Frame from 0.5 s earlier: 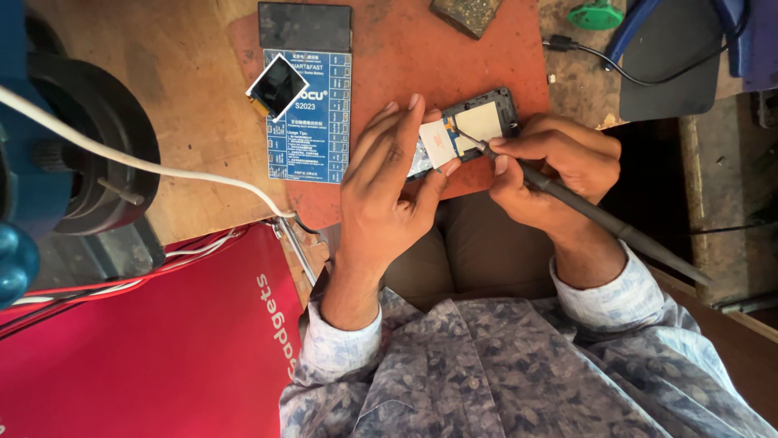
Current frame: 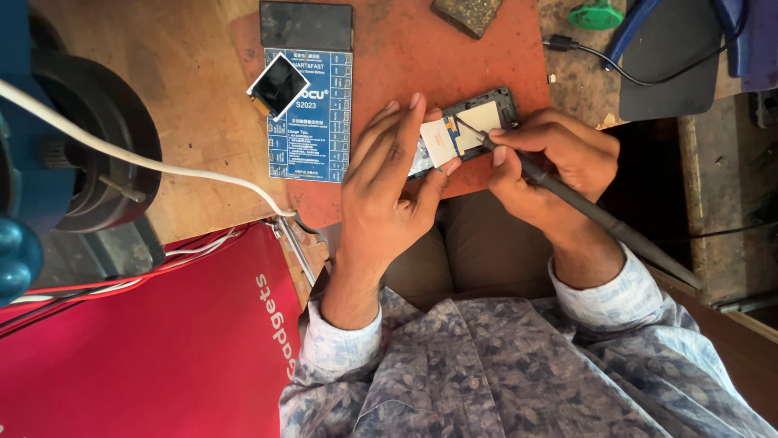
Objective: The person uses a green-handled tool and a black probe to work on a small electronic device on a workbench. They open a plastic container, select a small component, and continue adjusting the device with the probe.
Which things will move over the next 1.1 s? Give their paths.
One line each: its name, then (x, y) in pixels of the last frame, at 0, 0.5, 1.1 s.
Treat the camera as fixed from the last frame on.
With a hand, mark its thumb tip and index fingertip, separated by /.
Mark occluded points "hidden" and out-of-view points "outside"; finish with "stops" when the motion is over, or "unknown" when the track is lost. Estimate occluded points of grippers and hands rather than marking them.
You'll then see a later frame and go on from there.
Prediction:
black soldering iron probe: (580, 204) (580, 205) (597, 196)
right hand: (497, 142)/(502, 136) (497, 141)/(503, 135) (521, 133)/(530, 126)

